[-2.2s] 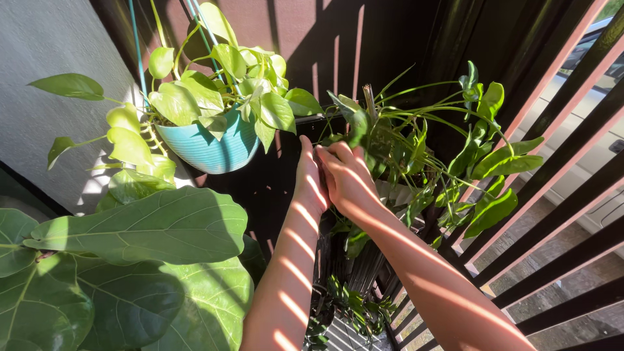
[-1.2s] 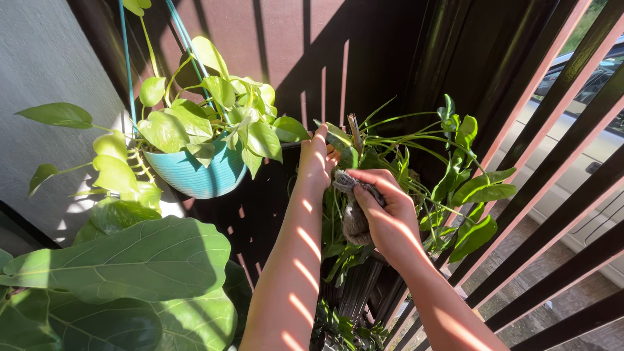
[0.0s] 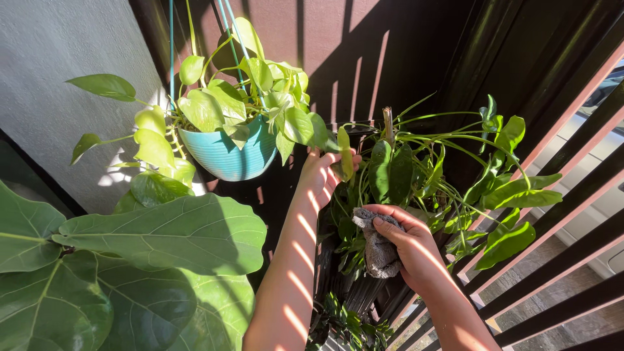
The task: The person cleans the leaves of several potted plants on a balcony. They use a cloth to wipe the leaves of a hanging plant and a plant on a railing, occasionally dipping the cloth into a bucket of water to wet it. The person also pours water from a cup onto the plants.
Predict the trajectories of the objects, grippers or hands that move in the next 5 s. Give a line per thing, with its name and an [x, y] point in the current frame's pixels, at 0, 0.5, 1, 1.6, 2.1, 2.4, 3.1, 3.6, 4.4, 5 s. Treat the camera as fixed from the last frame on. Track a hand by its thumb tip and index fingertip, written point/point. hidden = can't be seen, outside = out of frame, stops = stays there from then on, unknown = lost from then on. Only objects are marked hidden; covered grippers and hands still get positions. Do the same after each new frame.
grey cleaning cloth: [378, 242] [370, 254] [365, 225] [359, 192] [363, 229] [344, 222] [338, 216] [553, 251] [475, 100] [521, 107]
left hand: [339, 152]/[337, 136] [328, 194]/[337, 175] [326, 185]/[334, 180] [328, 174]/[337, 176] [322, 169]/[342, 169] [314, 163]/[346, 167] [308, 158]/[344, 159] [449, 114]/[464, 93] [448, 115]/[476, 67] [454, 95]/[453, 35]
right hand: [377, 219]/[366, 209] [369, 238]/[363, 216] [363, 197]/[357, 173] [367, 205]/[359, 181] [367, 227]/[352, 208] [358, 228]/[344, 200] [349, 223]/[338, 196] [593, 221]/[583, 200] [474, 135]/[490, 84] [502, 124]/[546, 76]

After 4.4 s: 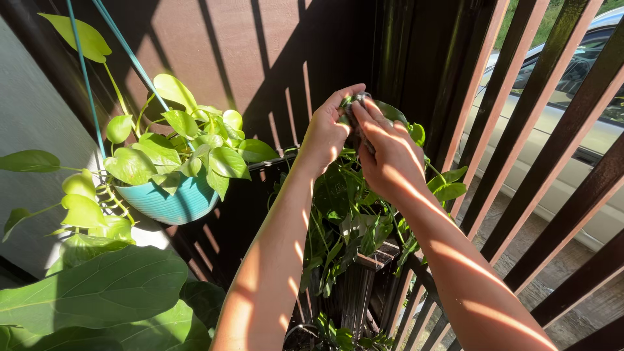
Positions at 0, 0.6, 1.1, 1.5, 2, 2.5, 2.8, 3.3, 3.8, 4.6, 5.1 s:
grey cleaning cloth: [355, 115] [399, 112] [427, 106] [450, 110] [475, 135] [495, 175] [463, 159] [439, 157] [458, 163] [371, 196] [399, 142]
left hand: [352, 129]/[362, 86] [351, 112]/[337, 64] [360, 103]/[354, 59] [376, 100]/[374, 97] [356, 83]/[348, 62] [408, 120]/[401, 124] [382, 121]/[379, 105] [379, 156]/[383, 97] [371, 125]/[356, 88] [355, 133]/[368, 129] [362, 153]/[376, 118]
right hand: [366, 143]/[360, 100] [391, 128]/[408, 84] [426, 114]/[455, 70] [434, 119]/[470, 76] [482, 133]/[506, 93] [506, 167]/[525, 130] [468, 160]/[483, 122] [442, 157]/[454, 121] [467, 162]/[484, 123] [380, 208]/[357, 158] [398, 173]/[397, 111]

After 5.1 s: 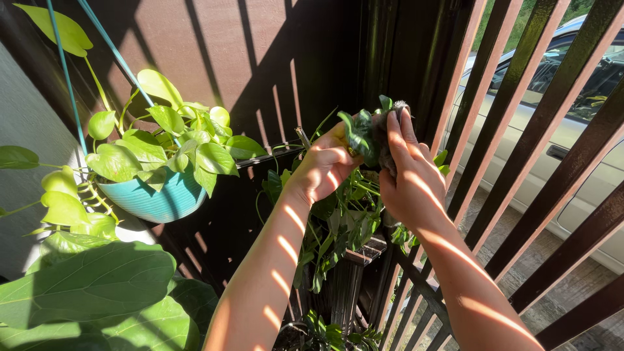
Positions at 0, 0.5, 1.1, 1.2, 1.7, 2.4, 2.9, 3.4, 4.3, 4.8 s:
grey cleaning cloth: [386, 141] [345, 149] [370, 134] [408, 136] [473, 230] [460, 209] [381, 185] [367, 187] [376, 318] [301, 309]
left hand: [351, 152]/[365, 117] [302, 106]/[363, 110] [310, 102]/[366, 106] [314, 106]/[357, 110] [387, 186]/[389, 175] [343, 139]/[363, 164] [331, 126]/[378, 162] [327, 122]/[375, 149] [369, 325]/[363, 312] [327, 337]/[325, 333]
right hand: [385, 171]/[384, 111] [363, 180]/[350, 125] [378, 170]/[374, 121] [407, 172]/[418, 120] [483, 225]/[495, 183] [453, 231]/[468, 168] [386, 218]/[373, 170] [373, 221]/[350, 184] [368, 303]/[371, 300] [283, 302]/[284, 310]

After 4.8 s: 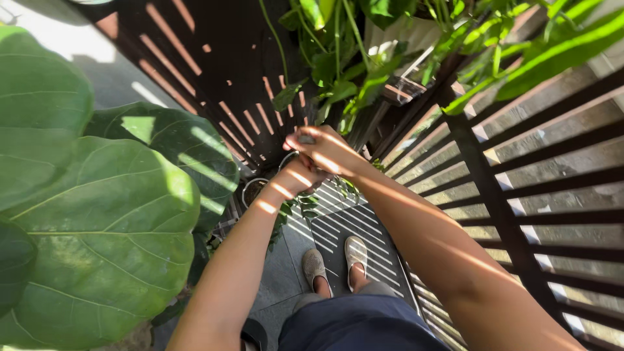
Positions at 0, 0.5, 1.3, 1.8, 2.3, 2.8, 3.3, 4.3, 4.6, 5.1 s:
grey cleaning cloth: [308, 146] [307, 144] [433, 173] [454, 65] [493, 82] [508, 86] [472, 98] [409, 170] [426, 183] [373, 183]
left hand: [333, 176]/[330, 172] [307, 152]/[305, 137] [409, 67]/[401, 37] [399, 64]/[408, 47] [414, 87]/[414, 46] [402, 55]/[410, 58] [412, 54]/[428, 55] [370, 97]/[378, 94] [353, 132]/[344, 116] [319, 111]/[327, 111]
right hand: [290, 137]/[290, 145] [301, 119]/[306, 109] [478, 155]/[448, 143] [442, 87]/[439, 42] [484, 93]/[494, 67] [490, 89]/[501, 67] [464, 106]/[472, 79] [417, 166]/[416, 149] [445, 169]/[429, 164] [375, 198]/[365, 173]

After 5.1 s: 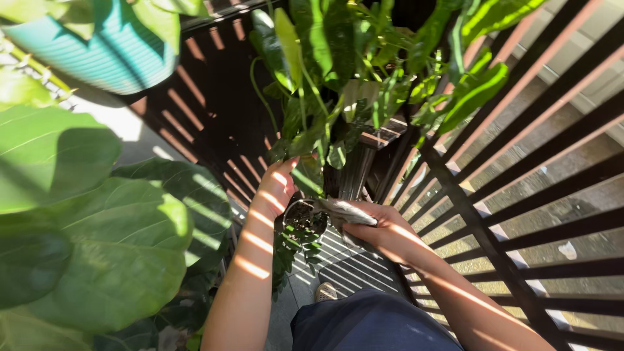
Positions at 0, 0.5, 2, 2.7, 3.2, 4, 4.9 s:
grey cleaning cloth: [345, 213] [297, 208] [377, 215] [330, 174] [347, 189] [394, 152] [353, 177]
left hand: [296, 155]/[305, 155] [277, 154]/[288, 159] [345, 163]/[320, 154] [298, 133]/[307, 134] [309, 145]/[311, 149] [335, 122]/[336, 123] [336, 168]/[337, 165]
right hand: [348, 226]/[337, 204] [308, 214]/[280, 192] [392, 198]/[381, 194] [339, 194]/[315, 166] [357, 198]/[347, 172] [387, 158]/[391, 138] [355, 185]/[354, 168]

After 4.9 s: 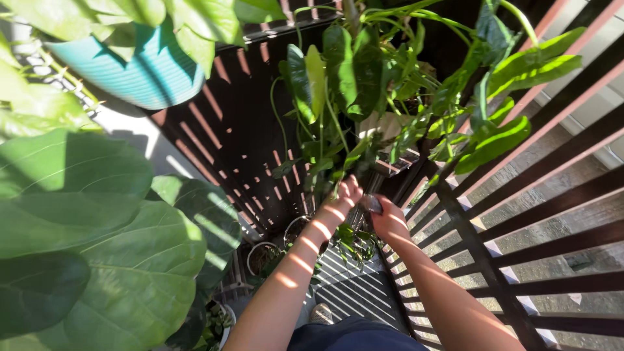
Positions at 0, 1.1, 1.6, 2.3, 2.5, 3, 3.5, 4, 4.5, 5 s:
grey cleaning cloth: [371, 204] [310, 212] [267, 105] [281, 289] outside outside outside outside outside outside
left hand: [355, 193]/[356, 190] [277, 96]/[283, 100] [264, 96]/[274, 96] [250, 275]/[267, 245] outside outside outside outside outside outside
right hand: [372, 212]/[373, 195] [309, 191]/[309, 182] [285, 118]/[268, 100] [274, 291]/[274, 270] outside outside outside outside outside outside

